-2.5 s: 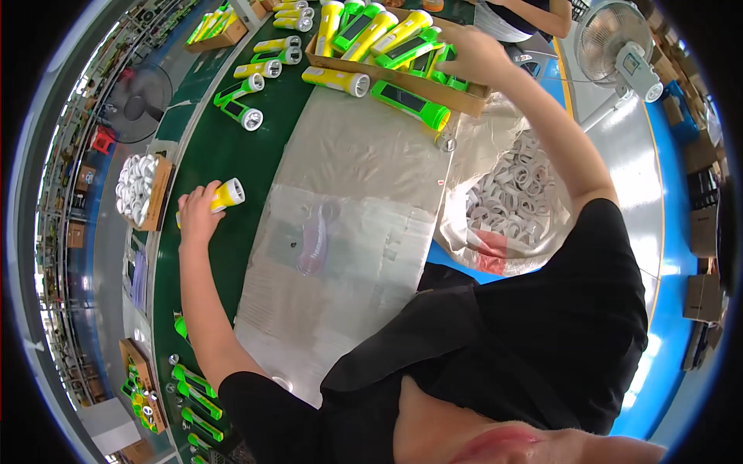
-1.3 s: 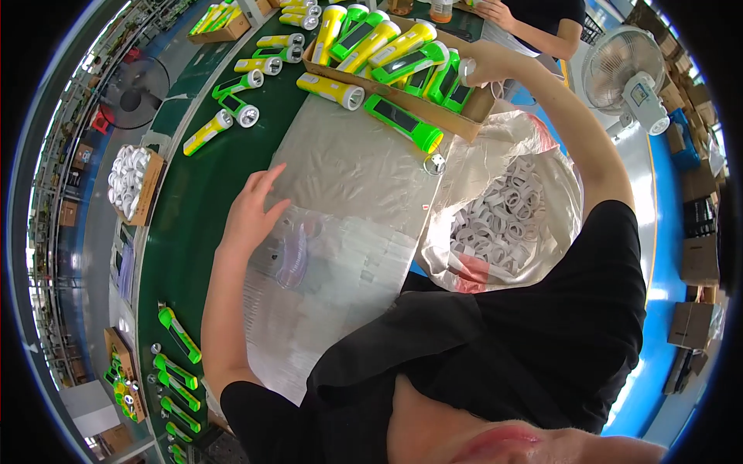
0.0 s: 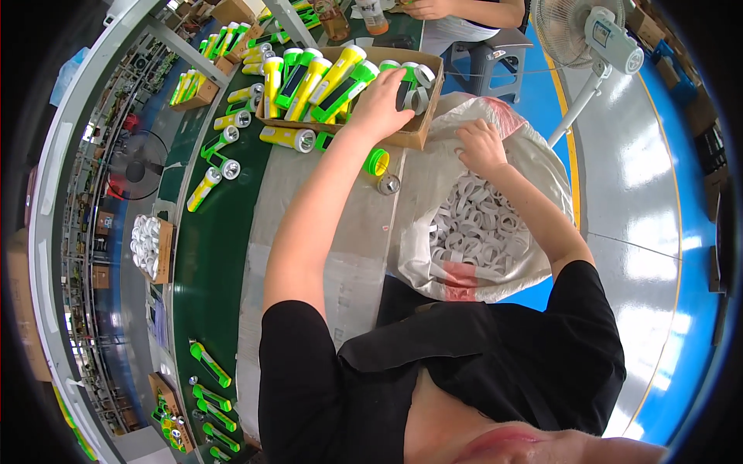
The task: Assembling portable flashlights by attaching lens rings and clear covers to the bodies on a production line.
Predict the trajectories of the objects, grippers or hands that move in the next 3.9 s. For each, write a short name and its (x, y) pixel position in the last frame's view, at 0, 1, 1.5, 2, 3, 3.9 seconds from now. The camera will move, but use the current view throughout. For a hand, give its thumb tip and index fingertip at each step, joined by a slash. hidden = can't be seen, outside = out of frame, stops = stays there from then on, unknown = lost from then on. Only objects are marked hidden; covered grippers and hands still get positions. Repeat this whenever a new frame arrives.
bunch of white plastic rings: (417, 100) (420, 112) (424, 116) (429, 110) (308, 147) (276, 360)
small bunch of white plastic rings: hidden hidden (391, 69) (391, 68) (370, 58) (316, 203)
left hand: (412, 112)/(405, 68) (415, 101)/(433, 86) (419, 110)/(432, 93) (421, 102)/(434, 84) (307, 140)/(303, 114) (250, 360)/(240, 333)
right hand: (463, 150)/(460, 133) (474, 56)/(463, 53) (452, 56)/(446, 47) (405, 80)/(385, 59) (383, 61)/(375, 46) (315, 206)/(302, 185)

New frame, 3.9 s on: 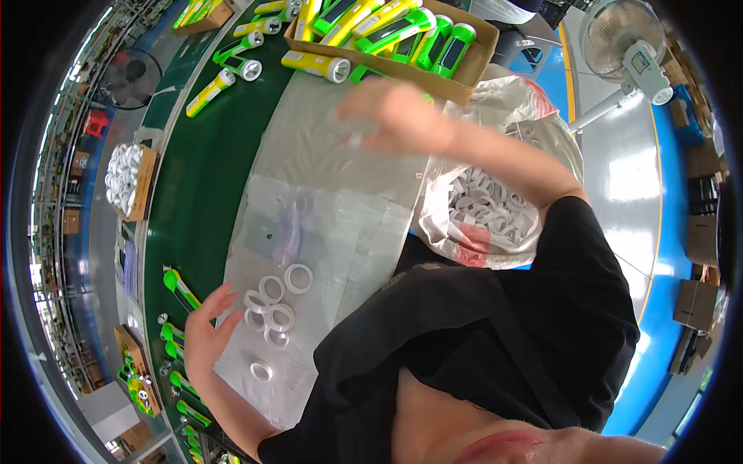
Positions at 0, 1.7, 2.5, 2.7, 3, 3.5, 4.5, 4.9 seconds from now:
green and yellow solar flashlight: (182, 290) (182, 290) (182, 290) (182, 290) (182, 290) (182, 287) (324, 405) (331, 347)
green and yellow flashlight with white rim: (453, 52) (437, 27) (465, 61) stops
bunch of white plastic rings: (269, 312) (269, 312) (269, 312) (269, 320) (266, 331) (266, 367) stops
small bunch of white plastic rings: (354, 136) hidden (297, 275) (301, 278) (291, 317) (286, 327) stops
left hand: (240, 314)/(229, 282) (447, 68)/(444, 61) (268, 260)/(252, 243) (275, 315)/(256, 305) (273, 334)/(253, 328) (211, 279)/(191, 273) (309, 382)/(302, 340) (292, 309)/(266, 274)
right hand: (352, 139)/(342, 113) (499, 28)/(505, 11) (335, 228)/(307, 207) (295, 268)/(269, 253) (279, 297)/(253, 293) (234, 300)/(219, 295) (316, 367)/(300, 351) (312, 306)/(296, 294)

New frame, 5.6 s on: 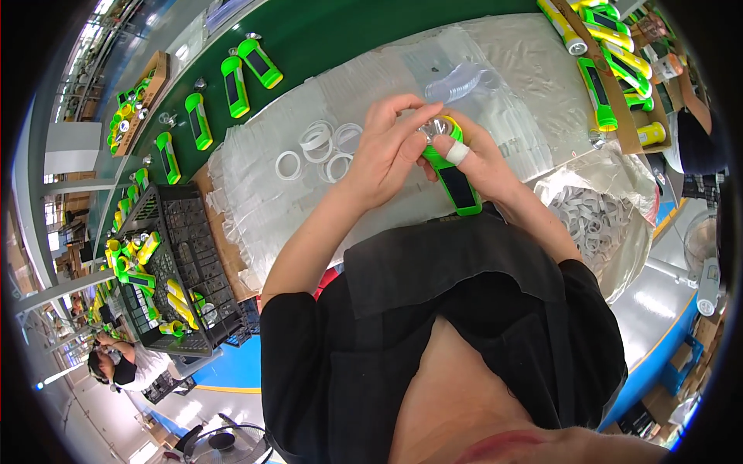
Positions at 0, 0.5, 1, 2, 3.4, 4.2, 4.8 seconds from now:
green and yellow solar flashlight: (453, 172) (396, 151) (397, 121) (421, 125) (422, 127) (444, 98) outside
green and yellow solar flashlight: (260, 64) (260, 64) (260, 64) (260, 64) (260, 64) (260, 64) (278, 35)
white plastic lens ring: hidden hidden (331, 97) (426, 88) (425, 84) (475, 72) outside
clear round lens cover: (435, 128) (383, 118) (387, 94) (425, 85) (424, 84) hidden hidden
left hand: (424, 136)/(437, 105) (356, 129)/(342, 95) (354, 125)/(342, 109) (440, 116)/(420, 86) (448, 106)/(426, 79) (443, 115)/(447, 72) (321, 47)/(308, 38)
right hand: (433, 136)/(418, 122) (398, 115)/(378, 97) (383, 102)/(374, 78) (459, 90)/(431, 70) (433, 88)/(443, 53) (458, 51)/(452, 28) outside

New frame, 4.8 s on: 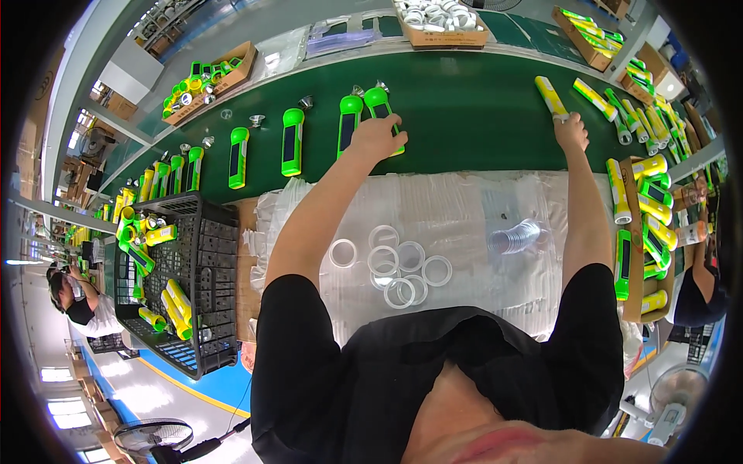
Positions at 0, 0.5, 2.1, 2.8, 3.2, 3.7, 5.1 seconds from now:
green and yellow solar flashlight: (551, 100) (563, 130) stops
green and yellow solar flashlight: (383, 115) (482, 283) (495, 336) (488, 334) (480, 333) (458, 329) (453, 287)
white plastic lens ring: (561, 118) (571, 150) stops
white plastic lens ring: (384, 238) hidden (409, 204) stops
clear round lens cover: hidden hidden hidden (444, 244) (486, 284) (464, 282) (454, 269)
left hand: (408, 134)/(399, 117) (469, 256)/(476, 236) (433, 235)/(434, 212) (442, 256)/(453, 234) (470, 295)/(494, 273) (457, 290)/(479, 272) (470, 280)/(483, 228)
right hand: (556, 108)/(573, 106) (480, 240)/(467, 225) (520, 281)/(502, 255) (497, 288)/(488, 264) (485, 290)/(474, 264) (462, 286)/(450, 259) (444, 300)/(453, 237)

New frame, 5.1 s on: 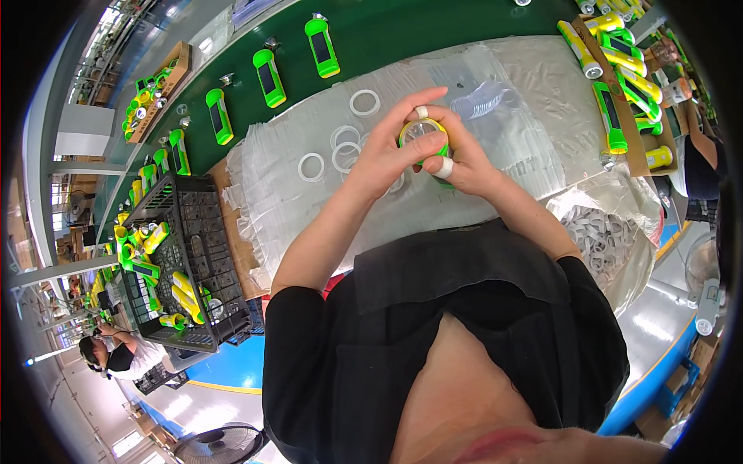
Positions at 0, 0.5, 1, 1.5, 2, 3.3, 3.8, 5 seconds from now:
green and yellow solar flashlight: (424, 144) (435, 128) (474, 153) (458, 149) (443, 189) (472, 165) (461, 178) (445, 178)
clear round lens cover: (423, 135) (431, 110) hidden hidden hidden (468, 127) (452, 137) (435, 143)
left hand: (441, 136)/(437, 88) (380, 89)/(368, 69) (395, 113)/(403, 96) (430, 135)/(421, 108) (434, 153)/(445, 134) (408, 146)/(413, 121) (442, 150)/(456, 124) (425, 153)/(437, 125)
right hand: (423, 167)/(412, 108) (421, 129)/(417, 94) (424, 159)/(434, 115) (433, 158)/(445, 117) (423, 163)/(414, 141) (468, 132)/(449, 113) (448, 146)/(430, 126) (431, 150)/(414, 128)

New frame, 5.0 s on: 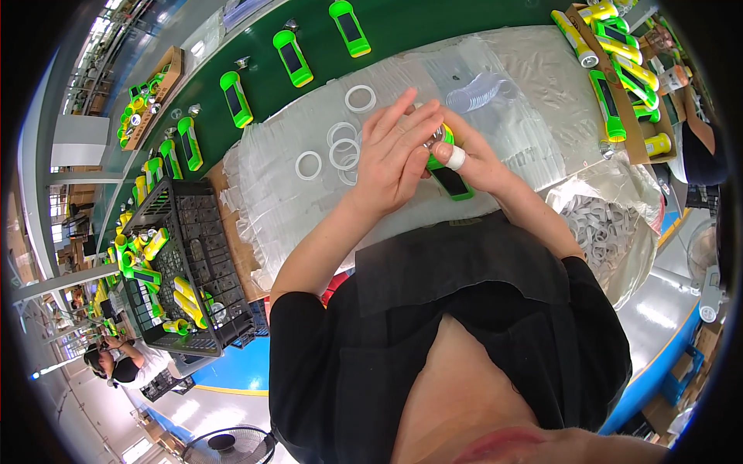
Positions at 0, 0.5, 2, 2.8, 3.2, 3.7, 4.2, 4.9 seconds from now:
green and yellow solar flashlight: (447, 169) (426, 122) (440, 127) (445, 133) (446, 144) (440, 141) (405, 167) (284, 51)
green and yellow solar flashlight: (349, 29) (349, 29) (349, 29) (349, 29) (349, 29) (349, 29) (349, 29) (390, 20)
white plastic lens ring: (360, 99) (360, 98) (446, 93) (455, 86) (461, 86) (451, 100) (379, 165) (279, 66)
clear round lens cover: (435, 135) (419, 97) (448, 92) hidden hidden (451, 105) (357, 162) (303, 105)
left hand: (426, 145)/(437, 116) (371, 93)/(358, 76) (462, 124)/(441, 92) (466, 114)/(446, 87) (473, 129)/(454, 97) (461, 132)/(440, 100) (377, 150)/(379, 104) (311, 16)/(317, 21)
right hand: (432, 142)/(414, 120) (415, 105)/(406, 83) (476, 99)/(453, 85) (451, 91)/(475, 61) (468, 97)/(483, 78) (444, 118)/(452, 78) (420, 199)/(403, 196) (363, 24)/outside

